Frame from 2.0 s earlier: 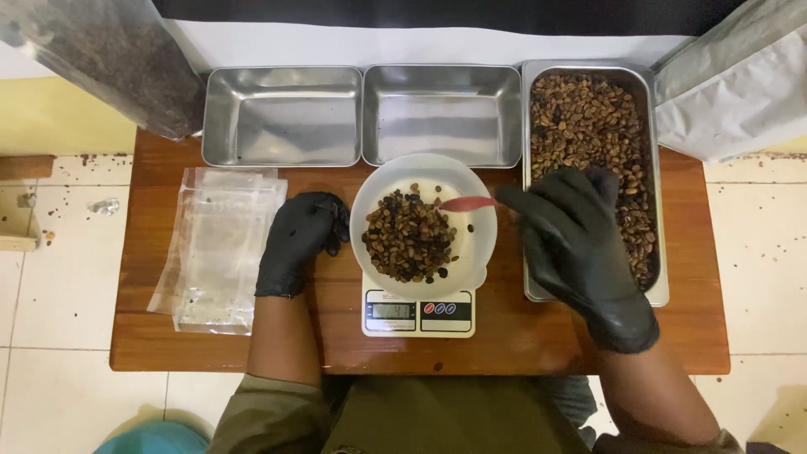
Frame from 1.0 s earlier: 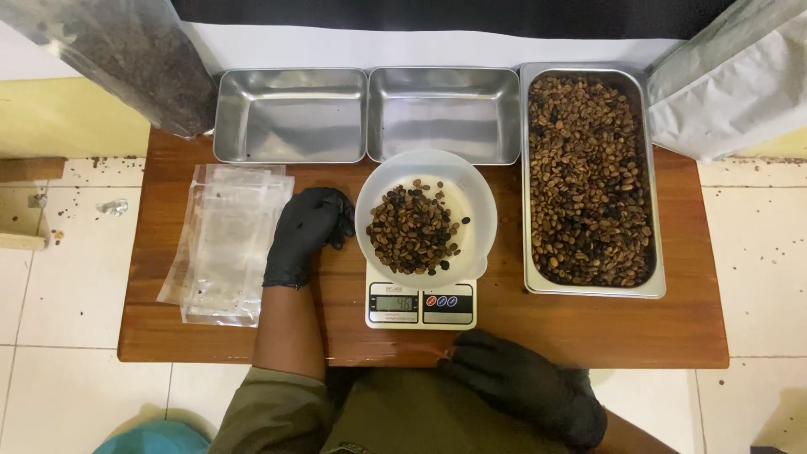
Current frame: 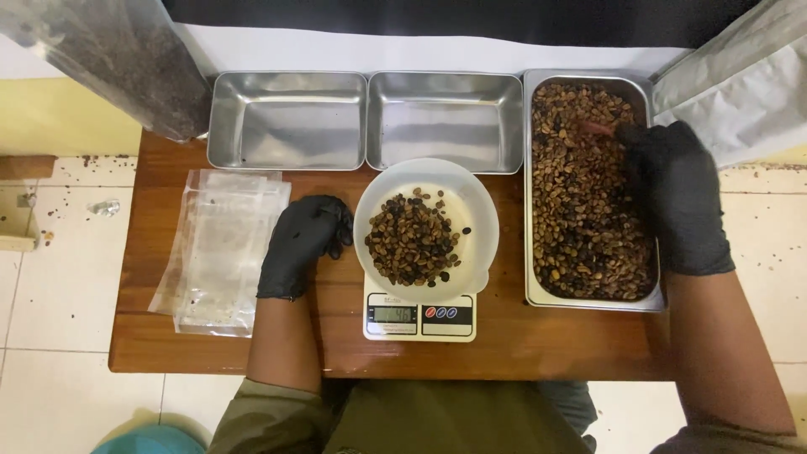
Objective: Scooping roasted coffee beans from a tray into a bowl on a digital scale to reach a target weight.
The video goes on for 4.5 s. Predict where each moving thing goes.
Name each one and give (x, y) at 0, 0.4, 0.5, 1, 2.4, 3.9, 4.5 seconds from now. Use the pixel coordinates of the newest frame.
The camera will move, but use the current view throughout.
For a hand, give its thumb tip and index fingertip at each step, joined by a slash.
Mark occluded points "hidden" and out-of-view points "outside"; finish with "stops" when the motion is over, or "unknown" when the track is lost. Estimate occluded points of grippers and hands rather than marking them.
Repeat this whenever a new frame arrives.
small red spoon: (605, 130) (608, 186) (608, 193) (623, 197) (593, 273) (616, 165) (617, 201)
right hand: (632, 159)/(623, 141) (627, 182)/(614, 180) (627, 205)/(617, 198) (641, 192)/(624, 197) (628, 267)/(608, 256) (649, 170)/(643, 160) (629, 205)/(616, 195)

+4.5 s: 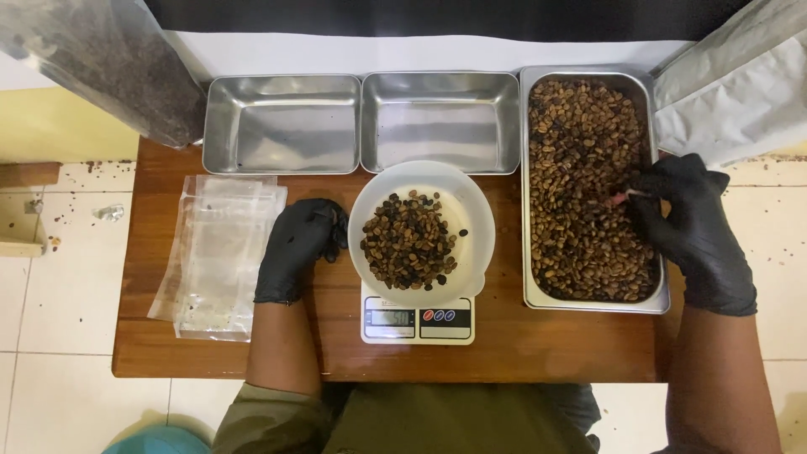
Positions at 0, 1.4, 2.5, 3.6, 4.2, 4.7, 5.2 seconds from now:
small red spoon: (618, 199) (548, 192) (618, 223) (628, 207) (497, 207) (647, 235) (628, 235)
left hand: (325, 231)/(345, 241) (322, 228)/(345, 240) (325, 227)/(343, 241) (324, 233)/(345, 243) (338, 206)/(350, 237) (323, 235)/(342, 243) (324, 231)/(343, 243)
right hand: (631, 204)/(617, 193) (590, 202)/(578, 196) (631, 231)/(624, 218) (647, 198)/(630, 203) (530, 228)/(519, 222) (684, 254)/(671, 247) (628, 245)/(625, 253)

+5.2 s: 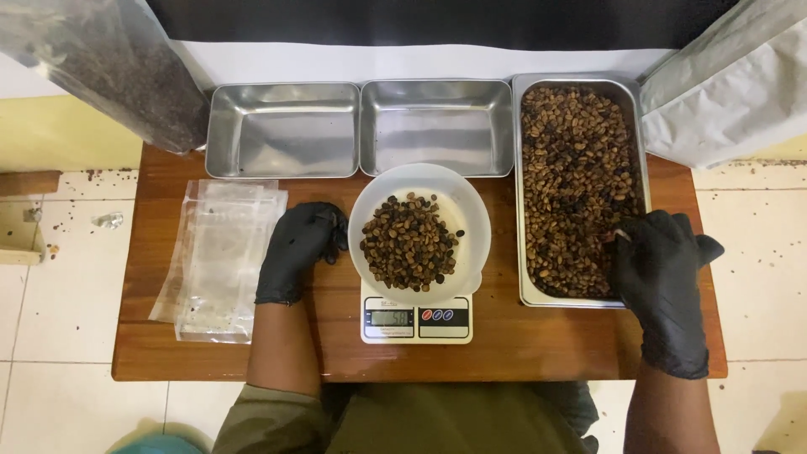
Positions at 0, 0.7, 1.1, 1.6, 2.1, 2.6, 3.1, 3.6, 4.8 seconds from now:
small red spoon: (620, 233) (624, 225) (573, 199) (583, 169) (583, 169) (605, 215) (611, 215) (580, 200) (602, 206)
right hand: (620, 243)/(618, 251) (641, 224)/(631, 229) (598, 194)/(588, 195) (614, 180)/(601, 168) (614, 187)/(594, 165) (627, 227)/(598, 215) (633, 209)/(616, 217) (603, 190)/(587, 188) (619, 215)/(602, 201)

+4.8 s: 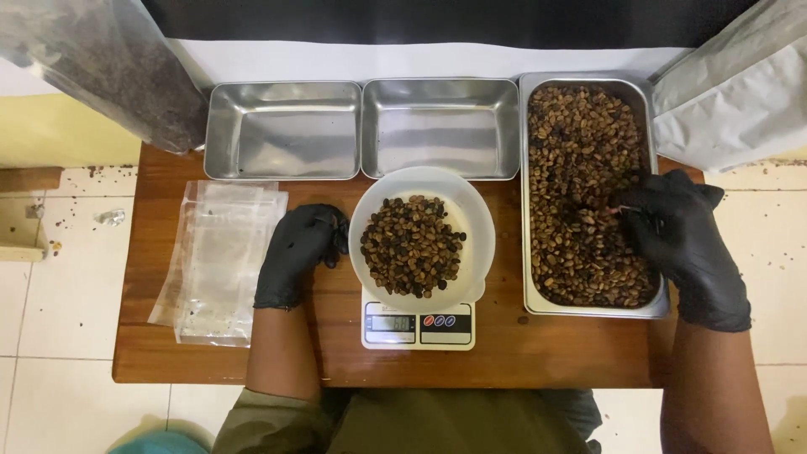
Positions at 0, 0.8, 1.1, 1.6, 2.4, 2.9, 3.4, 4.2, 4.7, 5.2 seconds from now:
small red spoon: (610, 211) (629, 222) (574, 219) (593, 168) (622, 233) (637, 227) (493, 230) (618, 230) (619, 230) (619, 218)
left hand: (326, 236)/(346, 245) (327, 237)/(345, 248) (325, 237)/(345, 245) (325, 237)/(346, 245) (325, 238)/(345, 250) (327, 238)/(345, 248) (344, 216)/(351, 244) (323, 240)/(346, 250) stops
right hand: (628, 220)/(611, 206) (658, 213)/(645, 212) (610, 205)/(587, 193) (629, 197)/(611, 172) (638, 236)/(618, 236) (665, 222)/(645, 222) (545, 227)/(516, 221) (633, 228)/(610, 229) (633, 232)/(622, 232) (649, 211)/(632, 204)

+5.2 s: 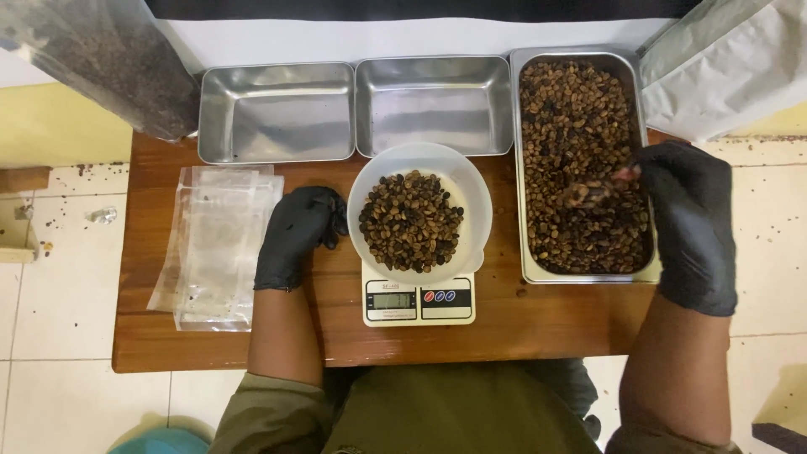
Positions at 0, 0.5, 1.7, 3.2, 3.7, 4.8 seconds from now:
small red spoon: (610, 183) hidden (578, 171) (462, 153) (458, 161) (486, 134)
left hand: (324, 216)/(342, 227) (325, 211)/(346, 228) (320, 218)/(342, 227) (374, 152)/(375, 149) (373, 167)/(373, 150) (374, 163)/(377, 155)
right hand: (639, 174)/(623, 169) (541, 177)/(521, 158) (616, 158)/(606, 155) (492, 154)/(482, 131) (483, 161)/(472, 148) (521, 122)/(511, 119)

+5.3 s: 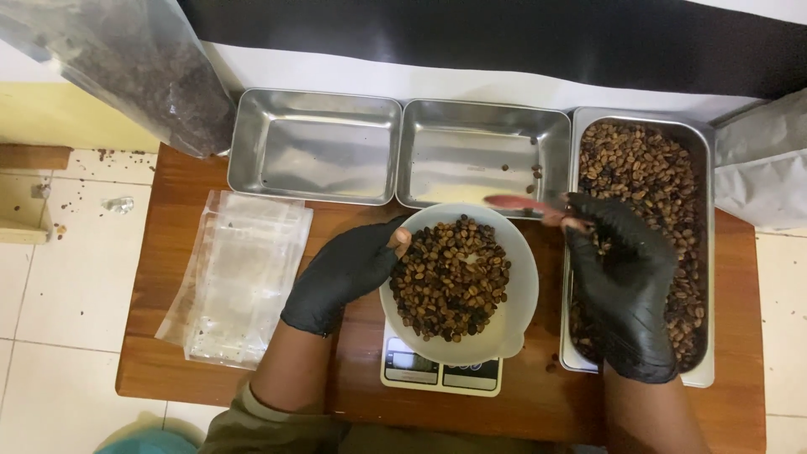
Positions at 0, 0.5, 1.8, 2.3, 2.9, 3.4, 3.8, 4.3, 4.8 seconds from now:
small red spoon: (530, 206) (494, 237) (483, 255) (480, 267) (478, 274) (487, 286) (550, 220) (506, 227) (496, 252)
left hand: (406, 232)/(429, 225) (414, 244)/(419, 212) (416, 239)/(422, 213) (410, 243)/(418, 209) (411, 242)/(416, 208) (415, 234)/(420, 211) (412, 234)/(427, 220) (412, 238)/(425, 216) (417, 246)/(422, 211)
right hand: (564, 219)/(559, 206) (526, 242)/(525, 228) (517, 249)/(507, 237) (512, 261)/(504, 251) (509, 266)/(497, 256) (509, 266)/(504, 261) (595, 210)/(586, 217) (546, 229)/(541, 221) (524, 246)/(519, 236)

